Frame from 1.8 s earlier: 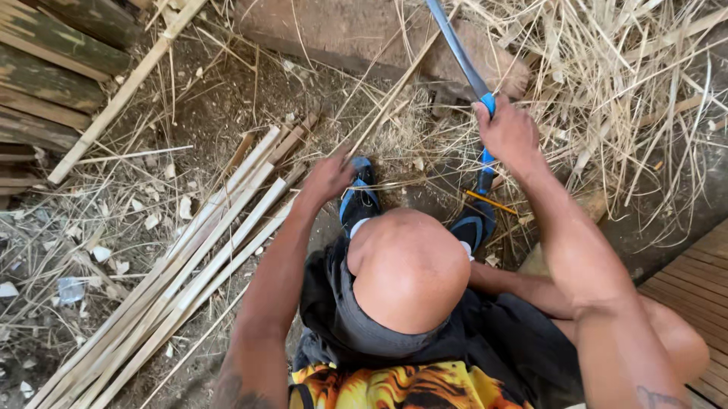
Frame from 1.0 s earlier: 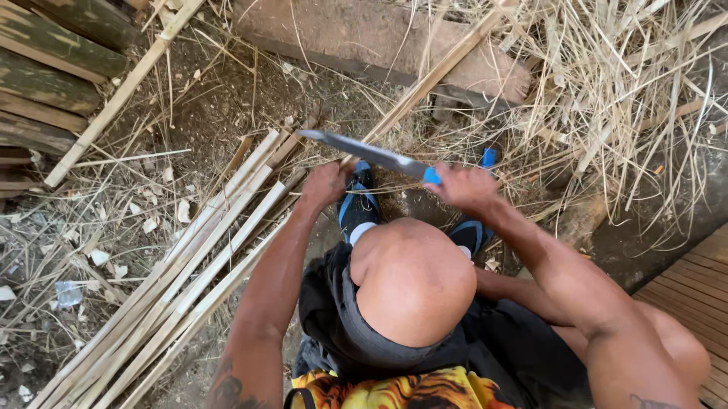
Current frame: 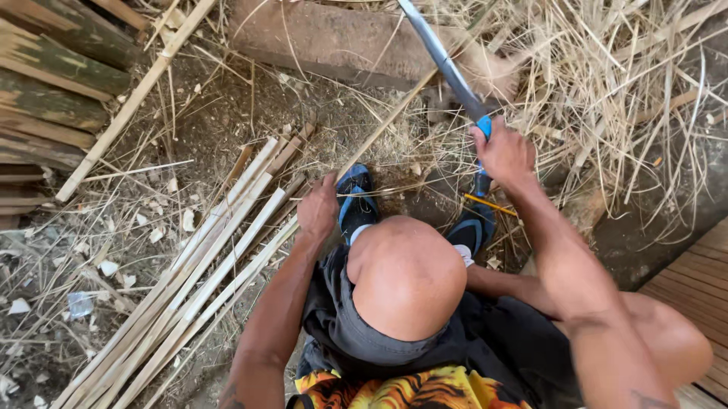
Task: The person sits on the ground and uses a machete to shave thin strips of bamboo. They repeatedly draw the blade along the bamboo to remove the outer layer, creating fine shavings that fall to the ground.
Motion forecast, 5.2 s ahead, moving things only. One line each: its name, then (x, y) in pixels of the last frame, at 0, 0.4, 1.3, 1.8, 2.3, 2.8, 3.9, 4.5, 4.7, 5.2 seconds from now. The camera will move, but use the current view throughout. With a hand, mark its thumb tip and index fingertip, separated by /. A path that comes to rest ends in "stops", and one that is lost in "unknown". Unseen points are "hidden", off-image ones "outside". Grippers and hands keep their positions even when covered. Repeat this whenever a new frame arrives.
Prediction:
machete with blue handle: (450, 73) (441, 90) (497, 64) (419, 127) (475, 66) (463, 62) (430, 79) (511, 65) (509, 68) (471, 60)
thin bamboo strip: (330, 186) (318, 181) (315, 190) (345, 184) (329, 182) (335, 187) (346, 160) (327, 194) (334, 190) (335, 190)
left hand: (333, 184)/(334, 174) (327, 184)/(322, 169) (313, 192)/(316, 182) (353, 176)/(345, 177) (343, 182)/(326, 167) (344, 185)/(336, 182) (377, 145)/(362, 127) (352, 193)/(324, 182) (354, 192)/(328, 193) (349, 185)/(336, 190)
right hand: (469, 133)/(487, 138) (475, 136)/(499, 136) (508, 128)/(528, 137) (449, 166)/(472, 158) (489, 126)/(508, 132) (471, 123)/(493, 129) (451, 140)/(469, 145) (515, 126)/(531, 129) (520, 120)/(533, 130) (488, 106)/(511, 109)

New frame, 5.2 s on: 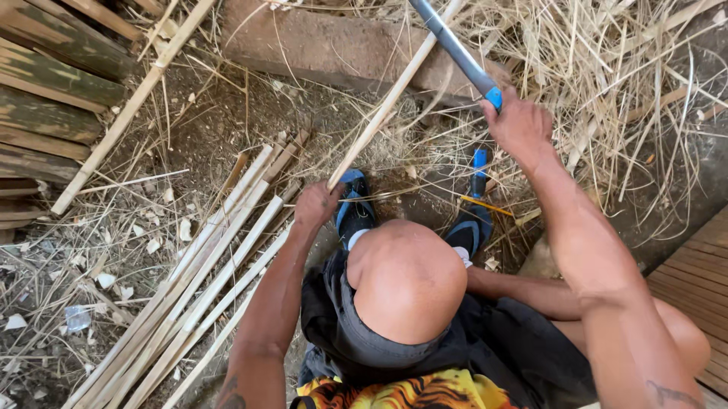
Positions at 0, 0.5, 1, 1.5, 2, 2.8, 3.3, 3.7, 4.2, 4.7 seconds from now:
machete with blue handle: (462, 58) (511, 48) (372, 137) (428, 82) (386, 134) (383, 137) (451, 96) (451, 82) (390, 141) (519, 64)
thin bamboo strip: (329, 190) (319, 197) (313, 190) (329, 181) (335, 178) (322, 190) (316, 192) (310, 197) (313, 205) (306, 216)
left hand: (343, 185)/(330, 191) (332, 196)/(322, 199) (330, 197)/(323, 201) (337, 177)/(335, 189) (343, 169)/(341, 178) (335, 184)/(326, 186) (337, 182)/(329, 180) (328, 188)/(322, 183) (327, 190)/(328, 182) (332, 189)/(330, 169)
right hand: (480, 104)/(502, 107) (514, 100)/(537, 97) (423, 169)/(438, 161) (452, 145)/(467, 149) (444, 155)/(461, 153) (424, 179)/(441, 174) (490, 137)/(509, 141) (479, 140)/(492, 143) (440, 178)/(455, 171) (516, 115)/(522, 130)

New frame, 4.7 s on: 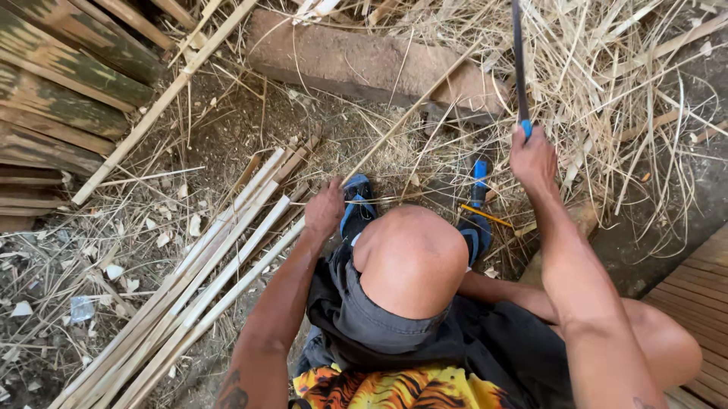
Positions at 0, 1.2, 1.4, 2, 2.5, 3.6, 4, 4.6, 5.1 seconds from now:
machete with blue handle: (521, 80) (337, 153) (314, 149) (258, 100) (219, 44) (364, 42) (431, 65) (442, 94) (476, 126)
thin bamboo strip: (315, 216) (179, 336) (172, 329) (204, 320) stops
long pale bamboo strip: (171, 91) (171, 91) (171, 91) (171, 91) outside (283, 85) (349, 125) (365, 160) (362, 145)
left hand: (341, 192)/(340, 173) (274, 246)/(268, 237) (268, 235)/(260, 225) (206, 168)/(193, 157) (165, 84)/(141, 62) (261, 113)/(256, 121) (339, 143)/(334, 148) (355, 199)/(340, 172) (358, 144)/(357, 140)
right hand: (518, 126)/(523, 140) (378, 193)/(390, 179) (359, 186)/(372, 171) (308, 137)/(323, 122) (263, 90)/(281, 80) (384, 103)/(400, 97) (443, 132)/(458, 129) (454, 150)/(471, 137) (466, 161)/(478, 149)

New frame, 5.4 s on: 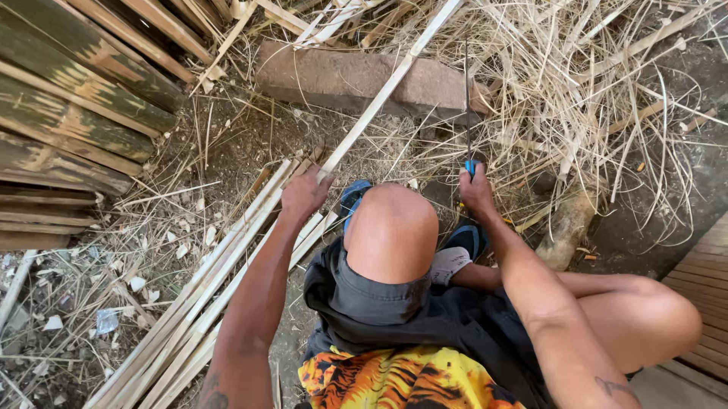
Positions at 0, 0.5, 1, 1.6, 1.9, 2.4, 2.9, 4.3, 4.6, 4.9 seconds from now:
machete with blue handle: (468, 118) (419, 121) (422, 117) (442, 123) (452, 123) (516, 98) (457, 131) (509, 93) (542, 109) (484, 109)
long pale bamboo strip: (332, 165) (334, 172) (312, 156) stops
handful of bamboo shavings: hidden hidden (383, 165) (381, 153) (382, 181) (448, 92) (427, 108) (587, 16) hidden hidden
left hand: (334, 173)/(321, 165) (333, 184)/(329, 181) (348, 199)/(352, 183) (376, 178)/(361, 153) (369, 196)/(364, 184) (426, 105)/(426, 95) (407, 123)/(406, 125) (555, 46)/(585, 51) (485, 28)/(492, 27) (428, 78)/(432, 67)
right hand: (463, 170)/(468, 171) (445, 171)/(455, 157) (443, 168)/(452, 160) (454, 175)/(461, 170) (460, 176)/(465, 169) (492, 160)/(495, 150) (460, 164)/(464, 168) (498, 124)/(493, 132) (511, 138)/(511, 142) (491, 149)/(489, 155)

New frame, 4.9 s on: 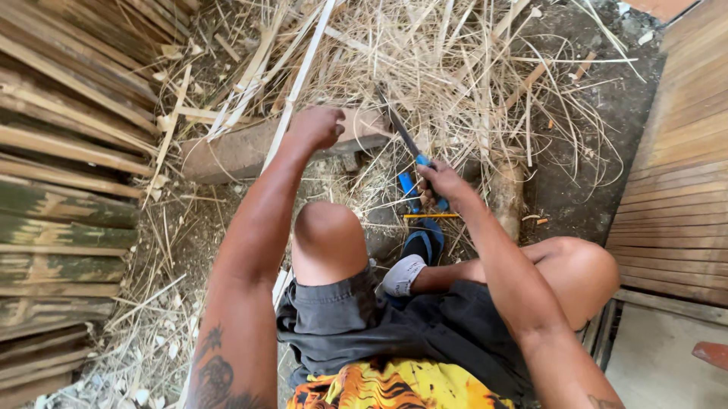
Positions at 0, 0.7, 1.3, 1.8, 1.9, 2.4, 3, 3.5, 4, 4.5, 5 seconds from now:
machete with blue handle: (405, 134) (513, 126) (369, 141) (317, 181) (301, 219) (348, 139) (331, 183) (341, 141) (322, 221) (320, 203) (334, 183)
long pale bamboo strip: (276, 144) (268, 182) (269, 204) (269, 224) (270, 223) (271, 236) (279, 230) (287, 216) (295, 220) (292, 207) (288, 210)
heap of bamboo shavings: (438, 74) (508, 80) (483, 96) stops
left hand: (340, 127)/(342, 116) (294, 187)/(293, 181) (295, 210)/(280, 208) (304, 234)/(290, 239) (304, 236)/(289, 243) (302, 252)/(286, 252) (308, 257)/(293, 261) (319, 230)/(303, 230) (313, 255)/(298, 254) (320, 223)/(306, 223) (311, 239)/(303, 233)
right hand: (424, 166)/(426, 171) (504, 150)/(502, 159) (385, 180)/(392, 187) (356, 205)/(369, 196) (350, 215)/(363, 206) (375, 164)/(395, 163) (373, 185)/(388, 177) (372, 175)/(389, 165) (372, 203)/(387, 193) (375, 190)/(389, 183) (379, 187)/(393, 177)

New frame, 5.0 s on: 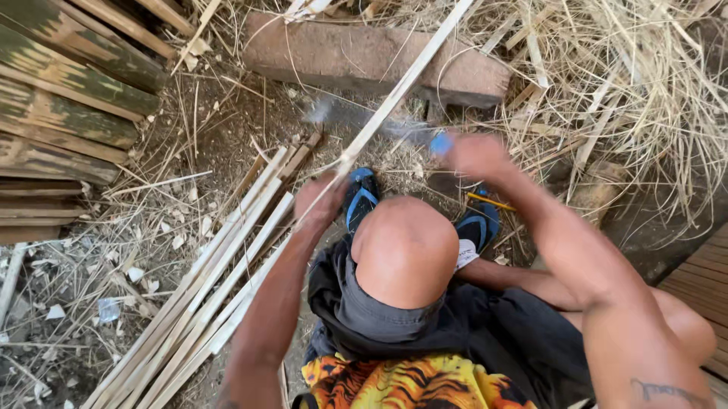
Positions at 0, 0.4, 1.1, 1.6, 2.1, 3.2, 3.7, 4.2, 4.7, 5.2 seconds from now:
machete with blue handle: (389, 127) (382, 126) (436, 82) (394, 106) (458, 68) (488, 66) (404, 120) (460, 71) (414, 99) (454, 101)
long pale bamboo strip: (349, 157) (346, 159) (351, 160) (348, 157) (347, 173) (348, 174) (365, 144) (355, 166) (360, 159) (351, 170)
left hand: (344, 184)/(334, 173) (363, 166)/(345, 164) (336, 197)/(329, 189) (340, 189)/(325, 182) (325, 210)/(313, 207) (332, 204)/(314, 192) (356, 168)/(344, 164) (336, 202)/(321, 195) (344, 189)/(328, 176) (324, 210)/(314, 201)
right hand: (442, 149)/(459, 141) (426, 156)/(444, 151) (464, 121)/(486, 119) (443, 143)/(463, 138) (477, 102)/(502, 106) (501, 104)/(521, 114) (454, 147)/(475, 146) (483, 120)/(501, 128) (450, 149)/(469, 150) (471, 149)/(486, 147)

